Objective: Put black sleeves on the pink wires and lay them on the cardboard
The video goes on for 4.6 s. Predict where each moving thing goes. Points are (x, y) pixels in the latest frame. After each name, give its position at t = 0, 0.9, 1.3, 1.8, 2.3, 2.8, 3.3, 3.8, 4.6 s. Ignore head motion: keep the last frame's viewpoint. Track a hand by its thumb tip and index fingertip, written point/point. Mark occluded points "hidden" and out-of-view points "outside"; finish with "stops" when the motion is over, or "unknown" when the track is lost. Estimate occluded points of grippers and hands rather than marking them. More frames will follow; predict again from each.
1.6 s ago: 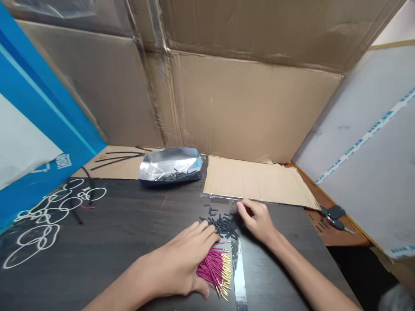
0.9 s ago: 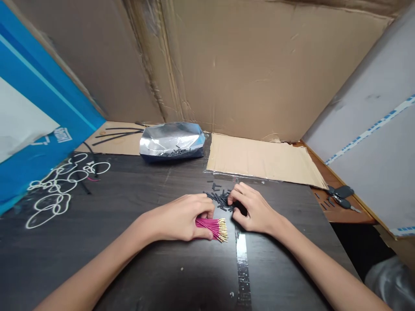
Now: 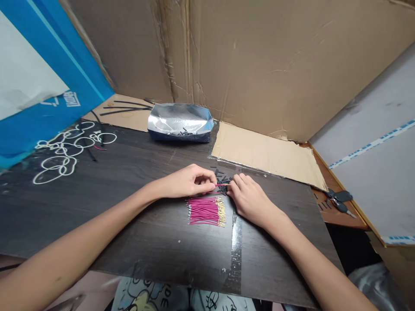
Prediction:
left hand: (217, 190)/(213, 194) (214, 182)/(209, 189) (213, 184)/(208, 189) (213, 182)/(208, 188) (213, 184)/(208, 189) (217, 187)/(213, 190) stops
right hand: (228, 191)/(231, 192) (234, 183)/(234, 186) (234, 183)/(234, 184) (234, 183)/(234, 185) (234, 184)/(233, 185) (232, 188)/(228, 186) (232, 189)/(226, 184) (231, 189)/(227, 186) (238, 177)/(236, 177)

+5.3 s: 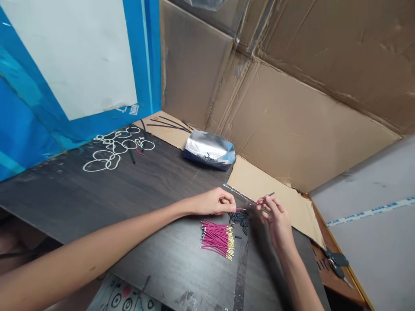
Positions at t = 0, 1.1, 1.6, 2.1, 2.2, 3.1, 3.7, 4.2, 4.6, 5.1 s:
pink wire: (239, 210) (234, 193) (236, 201) (237, 206) (237, 206) (235, 210) (237, 211) (237, 214) (239, 204) (268, 193)
short black sleeve: (271, 194) (265, 188) stops
short black sleeve: hidden hidden hidden (241, 207) (241, 207) (237, 211) (240, 211) (239, 197) (240, 194) (269, 186)
left hand: (239, 212)/(231, 216) (235, 197)/(230, 198) (234, 203)/(230, 206) (234, 211)/(230, 212) (233, 211)/(229, 212) (234, 213)/(230, 215) (237, 213)/(233, 216) (243, 204)/(235, 207) (242, 202)/(239, 202) (229, 224)/(224, 225)
right hand: (266, 198)/(263, 203) (243, 216)/(239, 214) (240, 213)/(238, 215) (244, 211)/(241, 211) (244, 211)/(241, 211) (241, 214)/(237, 212) (243, 214)/(242, 214) (238, 215)/(238, 221) (240, 214)/(240, 221) (268, 201)/(266, 206)

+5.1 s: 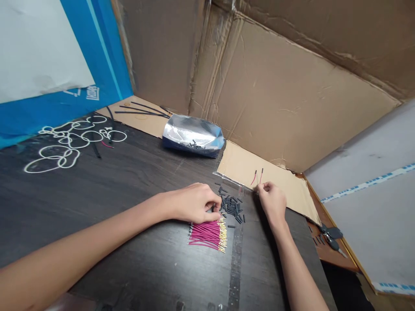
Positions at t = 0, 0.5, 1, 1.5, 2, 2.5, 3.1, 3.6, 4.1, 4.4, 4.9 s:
pink wire: hidden hidden hidden (222, 194) (222, 194) (226, 198) (224, 201) stops
left hand: (218, 217)/(212, 218) (217, 220)/(211, 224) (217, 216)/(214, 218) (223, 192)/(211, 199) (227, 198)/(217, 203) (222, 198)/(216, 201) (220, 203)/(217, 204) (222, 203)/(217, 205) (222, 202)/(217, 203) (221, 202)/(217, 203) (225, 204)/(221, 207)
right hand: (261, 186)/(260, 191) (260, 186)/(260, 189) (247, 193)/(247, 198) (235, 216)/(232, 218) (234, 214)/(232, 215) (232, 212)/(231, 212) (233, 203)/(232, 204) (234, 203)/(235, 203) (235, 203)/(234, 204) (235, 204)/(233, 203) (233, 206)/(230, 201)

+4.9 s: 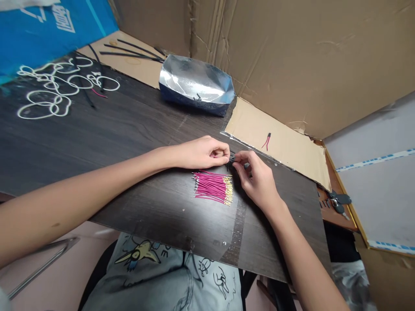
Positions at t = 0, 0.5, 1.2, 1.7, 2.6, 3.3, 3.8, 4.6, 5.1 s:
pink wire: (230, 159) (231, 158) (228, 160) (234, 151) (271, 142) stops
short black sleeve: (233, 159) (234, 158) (234, 139) (233, 135) (273, 134) stops
left hand: (228, 163)/(225, 165) (229, 161)/(225, 163) (239, 149)/(230, 152) (240, 147)/(231, 147) (227, 178)/(220, 178) (221, 176)/(217, 178) (231, 160)/(227, 167) stops
right hand: (238, 165)/(234, 160) (243, 163)/(236, 156) (235, 163)/(232, 166) (234, 163)/(236, 168) (273, 146)/(275, 155) (241, 171)/(244, 171) (240, 172)/(241, 172) (241, 168)/(242, 170) (242, 166)/(241, 168)

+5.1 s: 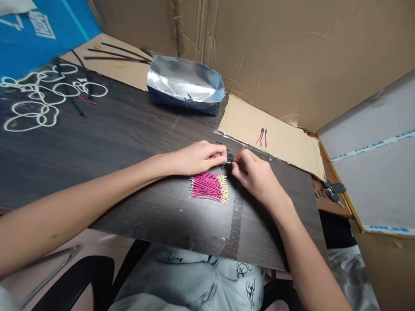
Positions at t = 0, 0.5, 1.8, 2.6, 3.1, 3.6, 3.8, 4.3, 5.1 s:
pink wire: (227, 162) (227, 160) (225, 155) (226, 156) (228, 157) (223, 148) (223, 145) (226, 152) (230, 150)
short black sleeve: (231, 161) (232, 159) (231, 155) (230, 156) (232, 157) (230, 147) (230, 144) (231, 150) (237, 147)
left hand: (226, 161)/(219, 167) (228, 159)/(219, 165) (226, 152)/(220, 158) (227, 155)/(219, 161) (229, 157)/(220, 163) (230, 148)/(220, 153) (230, 146)/(220, 151) (232, 153)/(222, 156) (229, 153)/(225, 156)
right hand: (235, 165)/(235, 166) (235, 164)/(234, 164) (238, 156)/(240, 156) (229, 160)/(235, 157) (234, 156)/(237, 154) (233, 159)/(232, 160) (232, 161)/(230, 159) (232, 161)/(234, 152) (227, 162)/(225, 164)

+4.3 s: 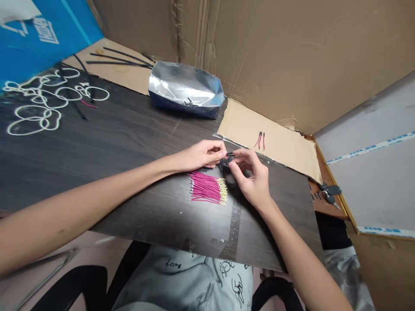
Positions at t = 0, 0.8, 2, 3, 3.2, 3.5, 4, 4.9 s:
pink wire: (226, 156) (228, 155) (228, 153) (273, 141) (266, 142) stops
short black sleeve: (231, 155) (234, 153) (229, 143) (273, 133) (266, 135) (267, 137) stops
left hand: (232, 157)/(222, 160) (229, 157)/(225, 159) (232, 152)/(227, 151) (229, 176)/(232, 180) (222, 171)/(225, 176) (214, 171)/(213, 176) (214, 184)/(214, 178) (213, 185)/(208, 186)
right hand: (231, 165)/(233, 155) (226, 165)/(225, 167) (226, 161)/(225, 165) (273, 147)/(271, 149) (268, 147)/(267, 148) (266, 146)/(266, 148) (237, 166)/(235, 166) (235, 174)/(236, 174)

